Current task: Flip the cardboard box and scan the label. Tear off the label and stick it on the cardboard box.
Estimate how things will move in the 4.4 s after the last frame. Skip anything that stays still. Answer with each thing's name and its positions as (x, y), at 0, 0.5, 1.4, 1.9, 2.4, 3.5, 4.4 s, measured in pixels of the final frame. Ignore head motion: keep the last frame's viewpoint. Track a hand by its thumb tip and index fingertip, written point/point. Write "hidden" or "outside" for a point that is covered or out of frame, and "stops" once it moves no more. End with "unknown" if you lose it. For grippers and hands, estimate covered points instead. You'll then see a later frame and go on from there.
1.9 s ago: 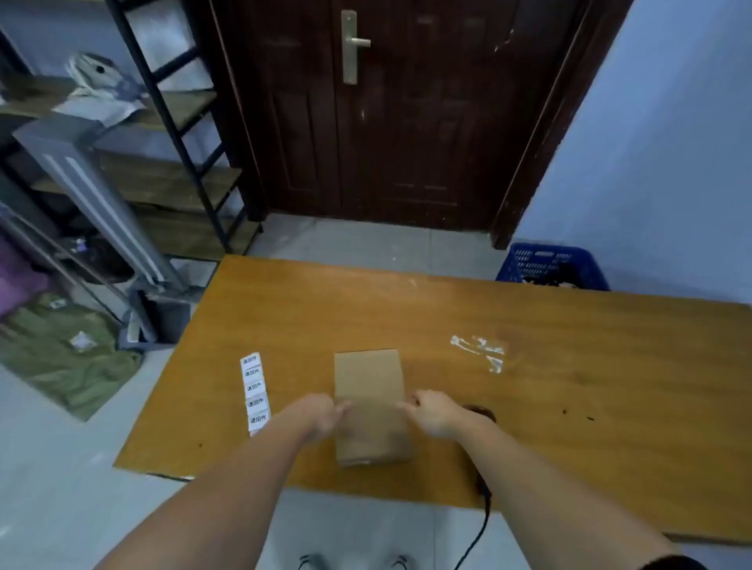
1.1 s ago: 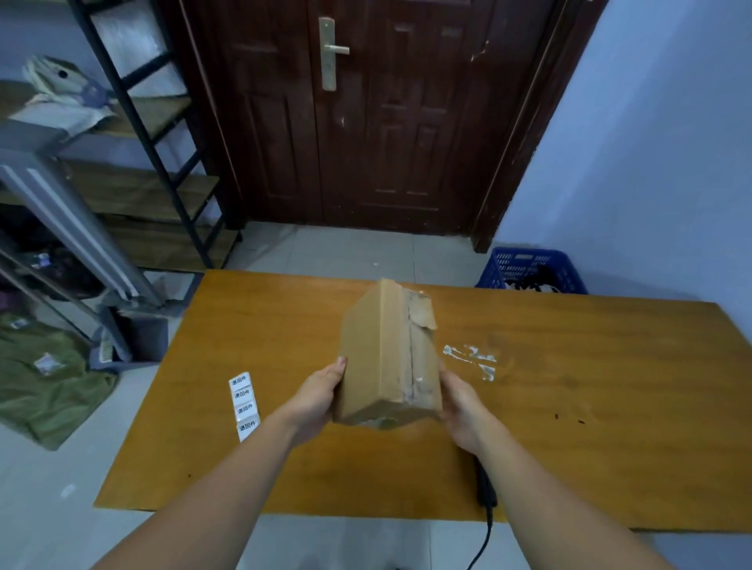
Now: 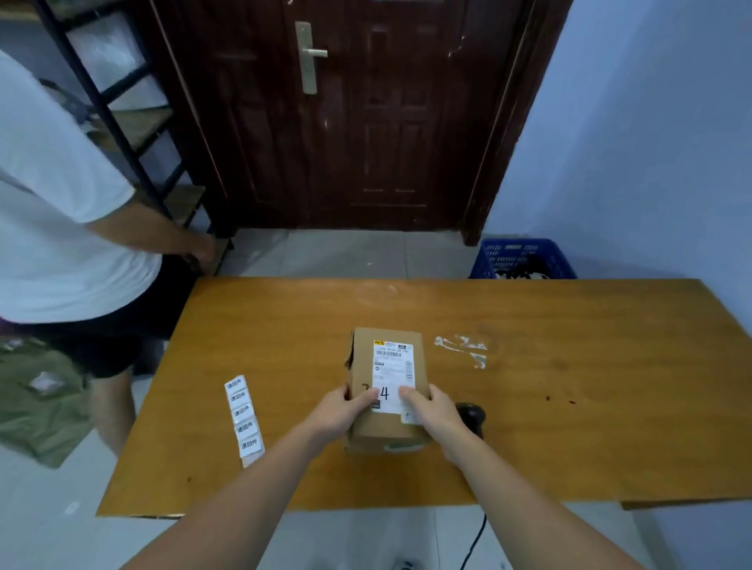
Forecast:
brown cardboard box: (388, 389) (383, 420) (383, 420) (377, 421) (382, 419) (385, 406) (385, 406)
black barcode scanner: (472, 423) (472, 423) (452, 403) (403, 404) (456, 409) (468, 429) (468, 429)
left hand: (381, 386)/(368, 385) (367, 424)/(359, 427) (366, 423)/(356, 420) (366, 422)/(356, 418) (366, 422)/(357, 418) (323, 413)/(310, 386) (200, 432)/(189, 432)
right hand: (400, 384)/(405, 386) (395, 431)/(404, 412) (439, 414)/(443, 419) (394, 416)/(398, 432) (448, 420)/(452, 432) (382, 362)/(383, 333) (234, 425)/(251, 408)

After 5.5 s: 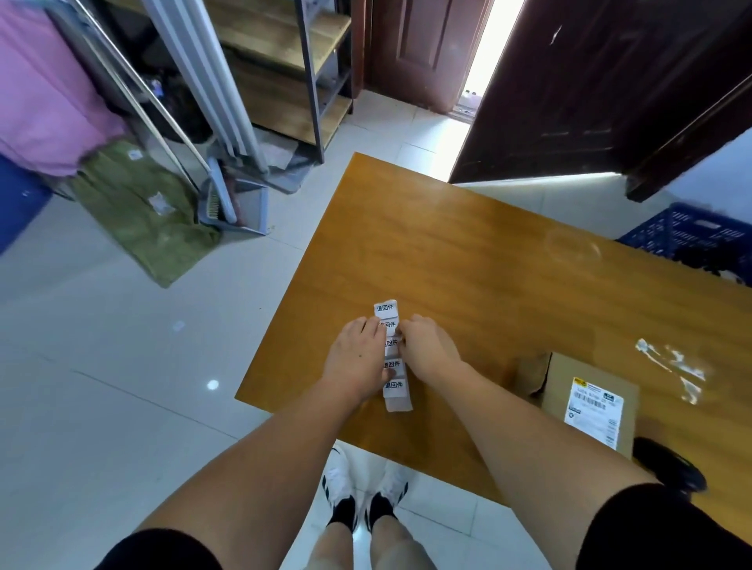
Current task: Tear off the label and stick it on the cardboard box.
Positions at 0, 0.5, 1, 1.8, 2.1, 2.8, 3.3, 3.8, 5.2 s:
small white sticker label: (392, 344) (392, 344) (392, 344) (409, 339) (458, 328) (640, 391) (635, 397) (616, 384) (613, 386)
left hand: (396, 370)/(382, 324) (395, 369)/(382, 323) (394, 369)/(383, 323) (406, 348)/(398, 316) (456, 318)/(441, 328) (635, 384)/(609, 400) (628, 391)/(593, 390) (611, 378)/(575, 375) (593, 373)/(576, 371)
right hand: (404, 334)/(402, 338) (404, 334)/(402, 337) (396, 338)/(398, 332) (420, 340)/(423, 336) (463, 330)/(470, 325) (651, 388)/(655, 394) (650, 396)/(657, 404) (629, 384)/(632, 388) (631, 377)/(625, 379)

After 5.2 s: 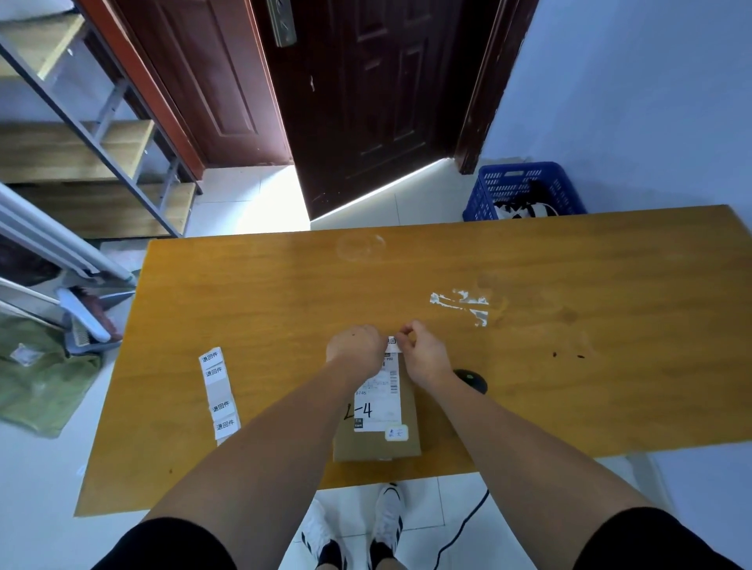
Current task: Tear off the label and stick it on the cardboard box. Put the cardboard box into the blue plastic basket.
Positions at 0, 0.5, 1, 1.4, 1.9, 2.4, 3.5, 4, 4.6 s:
brown cardboard box: (377, 404) (377, 404) (377, 404) (377, 404) (368, 400) (353, 343) hidden hidden hidden
small white sticker label: (394, 344) (392, 345) (392, 347) (388, 346) (387, 346) (369, 277) hidden hidden hidden
left hand: (373, 341)/(364, 346) (377, 333)/(362, 350) (382, 351)/(367, 355) (363, 334)/(356, 347) (369, 407)/(356, 397) (356, 334)/(349, 342) unknown
right hand: (397, 332)/(400, 335) (403, 331)/(399, 334) (396, 344)/(399, 336) (406, 338)/(409, 332) (378, 399)/(388, 396) (365, 335)/(369, 341) unknown

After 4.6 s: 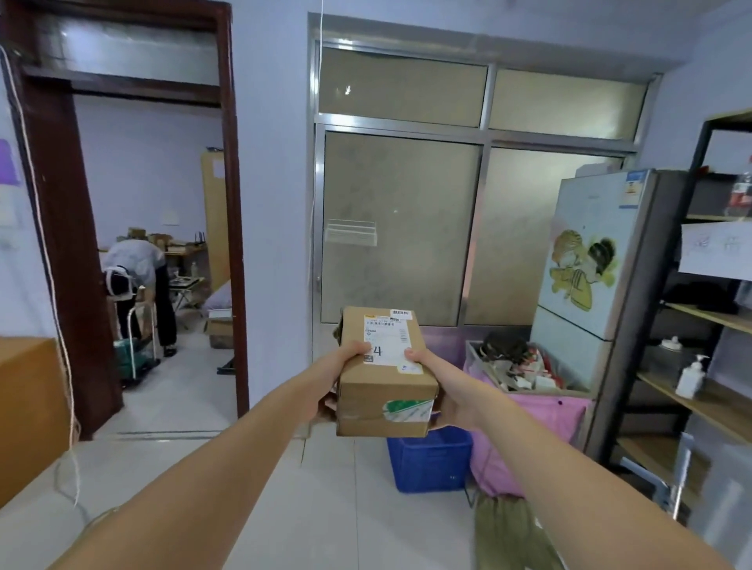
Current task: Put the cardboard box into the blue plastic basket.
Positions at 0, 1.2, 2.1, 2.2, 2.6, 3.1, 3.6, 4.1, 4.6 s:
brown cardboard box: (384, 370) (369, 299) (382, 279) (381, 278) (392, 285) (427, 306) (436, 348) (420, 404) (426, 418)
small white sticker label: (401, 314) (378, 277) (391, 266) (390, 266) (406, 278) (443, 303) (450, 351) (432, 410) (438, 422)
left hand: (373, 347)/(365, 375) (365, 289)/(362, 304) (379, 271)/(379, 281) (378, 271)/(379, 281) (391, 280)/(392, 287) (427, 303)/(429, 309) (433, 347)/(435, 351) (416, 402)/(413, 405) (422, 415)/(421, 417)
right hand: (401, 355)/(399, 379) (377, 293)/(375, 309) (387, 277)/(386, 287) (386, 276)/(386, 286) (397, 287)/(396, 294) (432, 308)/(431, 316) (436, 353)/(437, 362) (417, 408)/(416, 413) (423, 422)/(425, 429)

